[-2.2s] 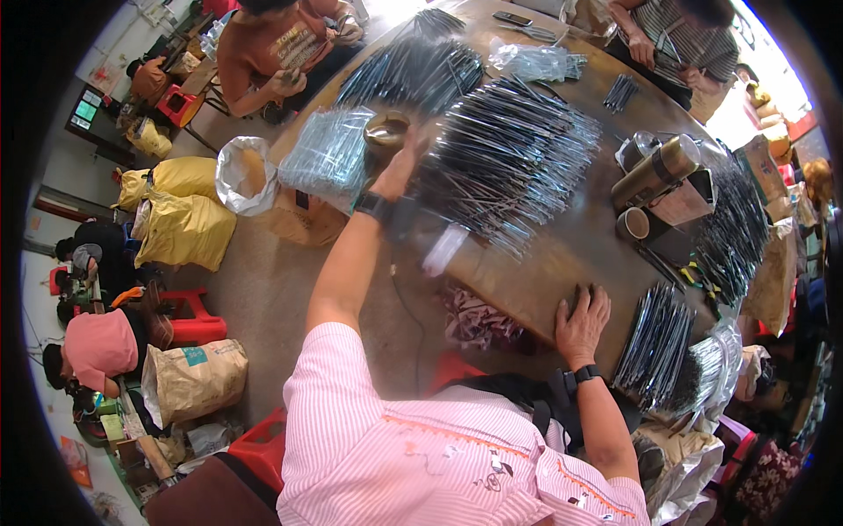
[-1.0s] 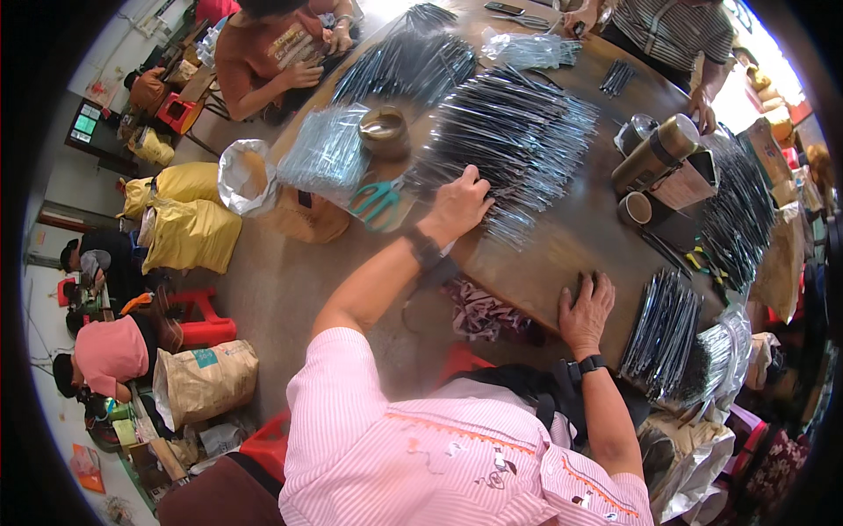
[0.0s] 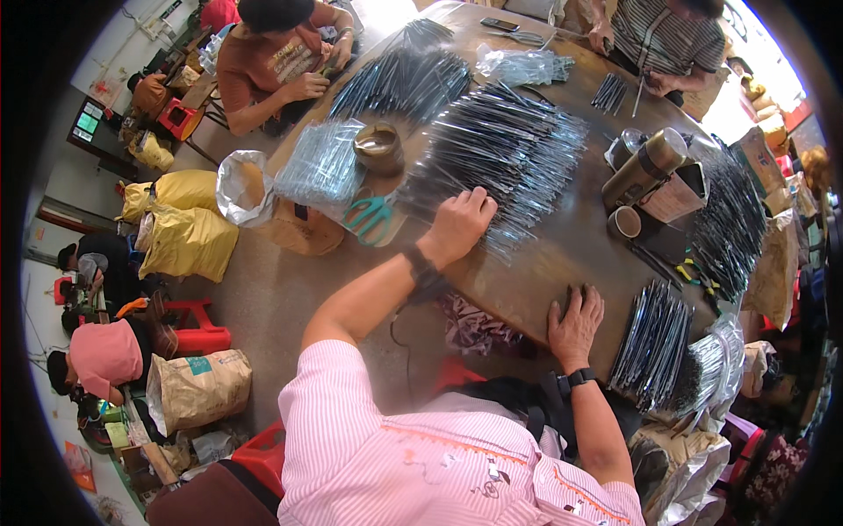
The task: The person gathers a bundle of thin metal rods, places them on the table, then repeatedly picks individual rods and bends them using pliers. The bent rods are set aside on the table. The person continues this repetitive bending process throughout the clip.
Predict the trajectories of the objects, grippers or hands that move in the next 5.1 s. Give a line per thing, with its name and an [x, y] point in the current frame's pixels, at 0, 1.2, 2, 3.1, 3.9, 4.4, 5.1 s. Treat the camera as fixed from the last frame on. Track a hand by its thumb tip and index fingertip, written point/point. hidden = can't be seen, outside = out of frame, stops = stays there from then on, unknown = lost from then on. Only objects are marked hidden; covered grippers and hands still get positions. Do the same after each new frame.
left hand: [481, 212]/[485, 208] [478, 217]/[485, 212] [538, 280]/[534, 275] [533, 274]/[529, 269] [527, 269]/[524, 263] [618, 337]/[627, 312] [624, 388]/[655, 354]
right hand: [557, 305]/[576, 288] [556, 304]/[575, 286] [557, 400]/[563, 394] [644, 459]/[640, 450] [654, 493]/[650, 477] [670, 373]/[679, 371] [656, 357]/[671, 360]

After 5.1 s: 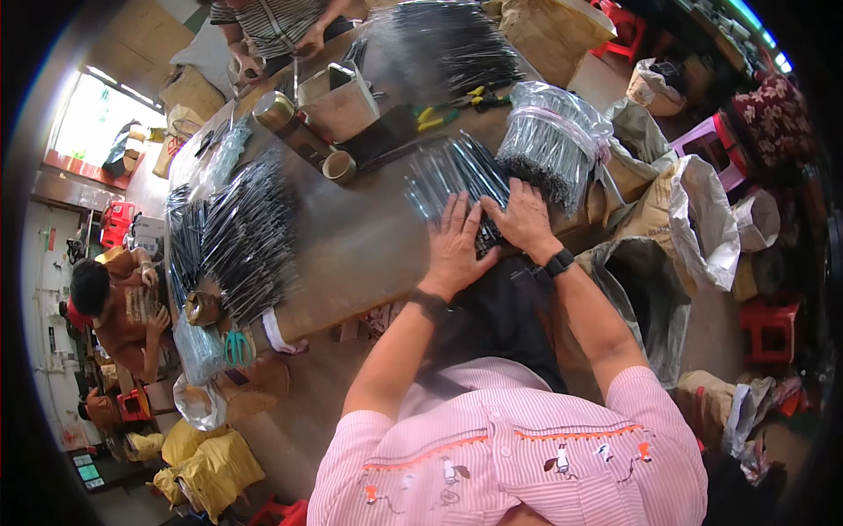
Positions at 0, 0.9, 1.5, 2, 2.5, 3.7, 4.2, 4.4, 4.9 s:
bundle of dark metal rods: [458, 188] [442, 203] stops
thin silver wire rod: hidden hidden hidden [486, 162] [484, 165] [461, 318] [499, 307] [516, 291] [504, 277]
flat dark metal rod: hidden hidden hidden hidden hidden [379, 230] [394, 215] [385, 237] [439, 275]
left hand: [495, 250]/[477, 201] [459, 271]/[438, 221] [456, 273]/[434, 228] [455, 271]/[434, 228] [457, 270]/[434, 226] [397, 278]/[407, 279] [417, 231]/[409, 235] [387, 267]/[389, 263] [439, 333]/[443, 313]
right hand: [483, 201]/[511, 183] [493, 210]/[498, 199] [489, 166]/[496, 170] [489, 154]/[489, 162] [482, 150]/[486, 158] [465, 326]/[460, 324] [502, 308]/[497, 303] [516, 302]/[514, 297] [495, 289]/[498, 280]

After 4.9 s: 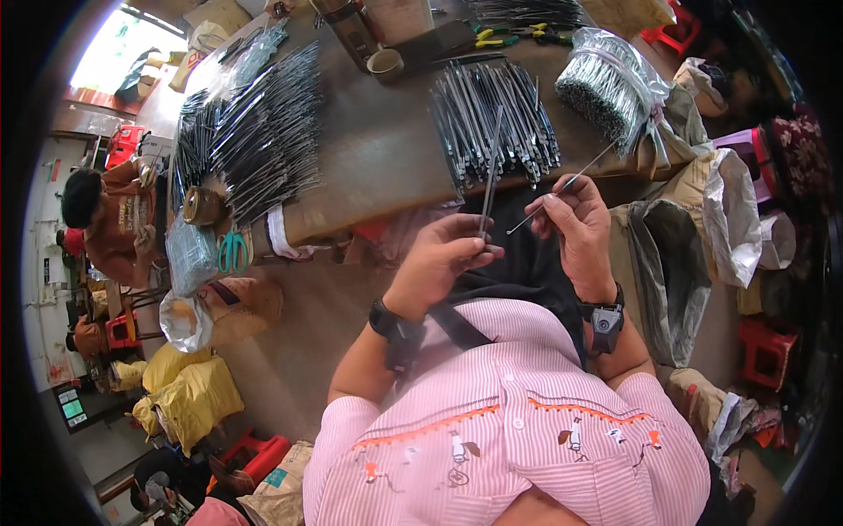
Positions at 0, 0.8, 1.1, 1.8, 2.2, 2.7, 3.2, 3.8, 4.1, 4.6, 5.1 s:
brown-handled pliers: [648, 139] [648, 139] [648, 139] [648, 139] [648, 139] [648, 139] [648, 139] [648, 139] [648, 139] [667, 153] [624, 193]
thin silver wire rod: [564, 187] [572, 209] [550, 207] [539, 232] [549, 216] [548, 214] [560, 216] [504, 204] [496, 202] [505, 200] [557, 224]
flat dark metal rod: [491, 174] [468, 168] [448, 172] [514, 212] [505, 223] [554, 294] [563, 300] [521, 263] [521, 257] [535, 267] [556, 279]
left hand: [478, 241]/[483, 222] [507, 242]/[505, 227] [496, 244]/[497, 229] [516, 280]/[528, 255] [514, 233]/[515, 239] [514, 239]/[507, 234] [519, 241]/[513, 235] [490, 225]/[489, 222] [483, 221]/[481, 217] [483, 223]/[478, 217] [529, 248]/[530, 247]
right hand: [553, 198]/[556, 190] [536, 220]/[542, 210] [559, 204]/[566, 192] [550, 211]/[542, 196] [542, 218]/[544, 210] [538, 238]/[536, 225] [540, 229]/[540, 218] [651, 168]/[659, 165] [633, 163]/[658, 146] [660, 164]/[657, 167] [599, 212]/[590, 188]

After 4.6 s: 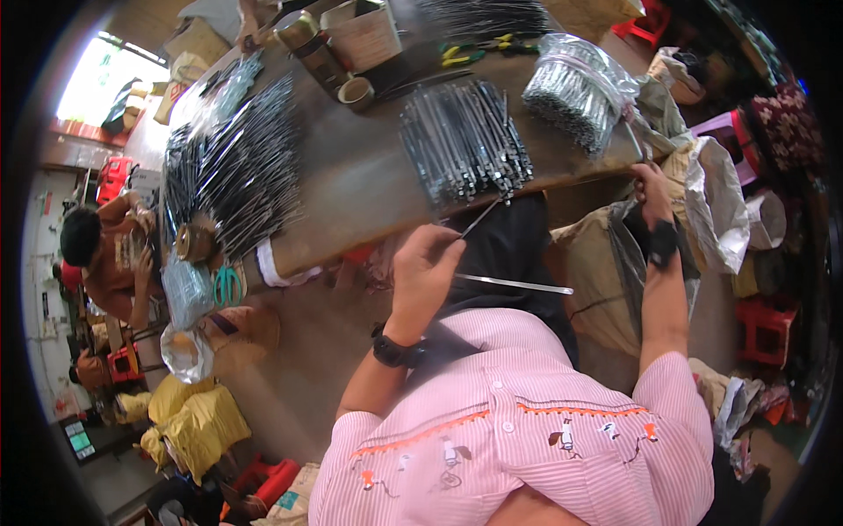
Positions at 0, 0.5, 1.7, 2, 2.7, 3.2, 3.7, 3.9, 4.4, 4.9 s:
brown-handled pliers: [643, 151] [598, 200] [557, 209] [556, 211] [571, 212] [574, 210] [572, 205] [569, 213] [525, 253] [521, 251]
thin silver wire rod: [478, 220] [534, 239] [521, 252] [522, 253] [530, 231] [525, 234] [529, 235] [527, 226] [521, 218] [516, 216]
flat dark metal rod: [511, 283] [536, 293] [462, 236] [468, 240] [482, 243] [513, 251] [508, 244] [538, 267] [543, 276] [543, 262]
left hand: [458, 245]/[454, 239] [504, 264]/[506, 263] [501, 271]/[511, 255] [501, 271]/[510, 254] [503, 265]/[510, 254] [505, 263]/[510, 245] [507, 265]/[508, 253] [500, 260]/[499, 254] [488, 248]/[492, 237] [489, 247]/[492, 237]
right hand: [636, 163]/[634, 166] [572, 222]/[563, 198] [539, 215]/[531, 205] [539, 217]/[529, 205] [561, 216]/[544, 207] [541, 224]/[542, 200] [543, 221]/[540, 193] [548, 242]/[541, 212] [536, 282]/[523, 237] [536, 272]/[533, 264]

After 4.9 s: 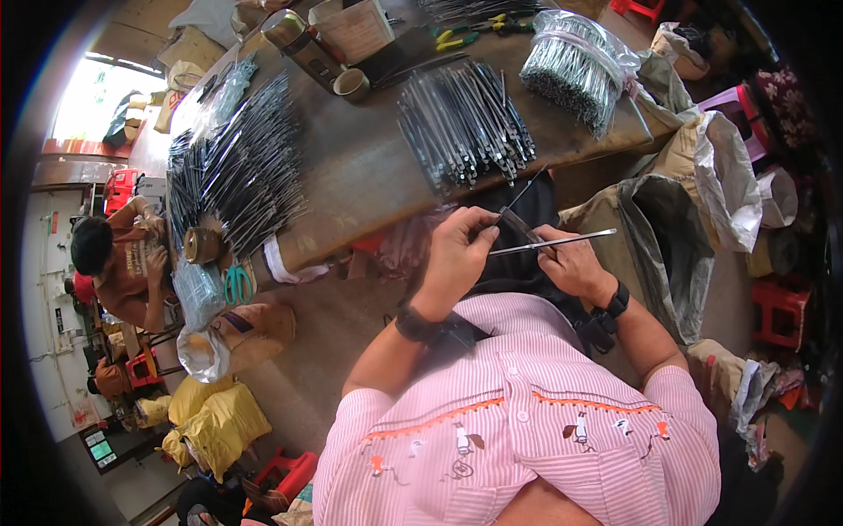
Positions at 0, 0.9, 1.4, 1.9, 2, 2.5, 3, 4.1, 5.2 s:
brown-handled pliers: [527, 233] [504, 212] [538, 213] [554, 203] [577, 192] [635, 166] [622, 110] [604, 145] [593, 173]
thin silver wire rod: [519, 197] hidden hidden hidden [332, 179] stops
flat dark metal rod: [548, 243] [377, 186] [320, 172] [324, 179] stops
flat dark metal rod: hidden hidden hidden hidden [412, 142] [400, 145] [404, 153] [431, 170] [460, 192]
thin silver wire rod: hidden hidden hidden hidden hidden hidden hidden [595, 130] [526, 198]
left hand: [494, 230]/[496, 220] [379, 208]/[376, 201] [366, 191]/[356, 196] [411, 155]/[414, 165] [427, 163]/[421, 167] [399, 161]/[404, 161] [400, 171]/[402, 176] [453, 219]/[452, 206] [493, 241]/[492, 222]
right hand: [544, 254]/[541, 246] [513, 238]/[504, 215] [540, 242]/[527, 230] [553, 240]/[543, 227] [570, 223]/[563, 208] [637, 168]/[626, 151] [619, 121]/[622, 111] [591, 141]/[587, 135] [562, 169]/[563, 156]

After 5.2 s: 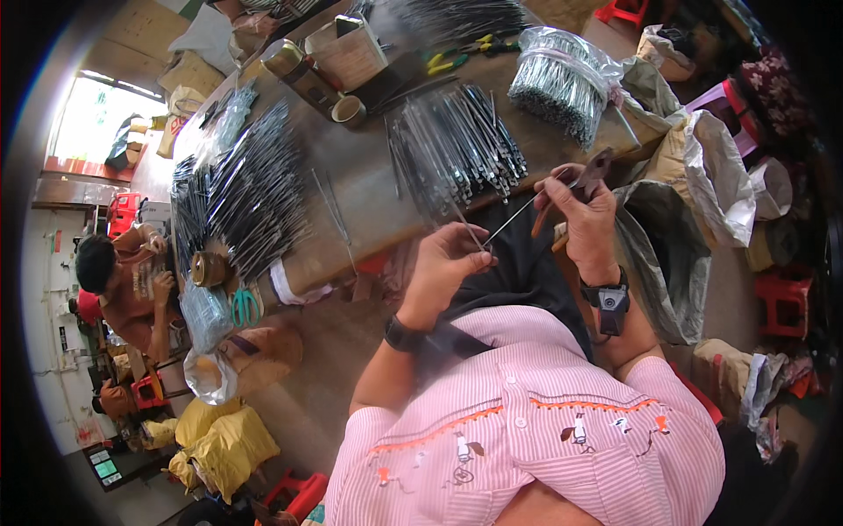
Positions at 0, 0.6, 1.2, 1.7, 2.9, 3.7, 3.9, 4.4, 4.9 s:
brown-handled pliers: [581, 184] [555, 195] [556, 218] [545, 230] [525, 231] [562, 213] [542, 211] [597, 179] [620, 168]
flat dark metal rod: [456, 212] [495, 202] [495, 232] [540, 260] [480, 219] [341, 189] [344, 199] stops
thin silver wire rod: [519, 213] [525, 208] [509, 215] [514, 207] [490, 210] hidden hidden hidden hidden
flat dark metal rod: [393, 163] [393, 163] [393, 163] [393, 163] [393, 163] [393, 163] [393, 163] [390, 169] [399, 191]
left hand: [490, 257]/[488, 239] [503, 248]/[508, 245] [491, 237]/[490, 233] [489, 237]/[494, 222] [471, 239]/[470, 225] [357, 214]/[346, 213] [401, 189]/[389, 191] [393, 191]/[395, 191] [405, 244]/[404, 239]
right hand: [551, 183]/[551, 171] [524, 209]/[524, 199] [549, 202]/[534, 212] [546, 274]/[529, 248] [533, 253]/[529, 239] [554, 239]/[544, 229] [537, 240]/[529, 236] [595, 193]/[587, 193] [602, 167]/[602, 168]

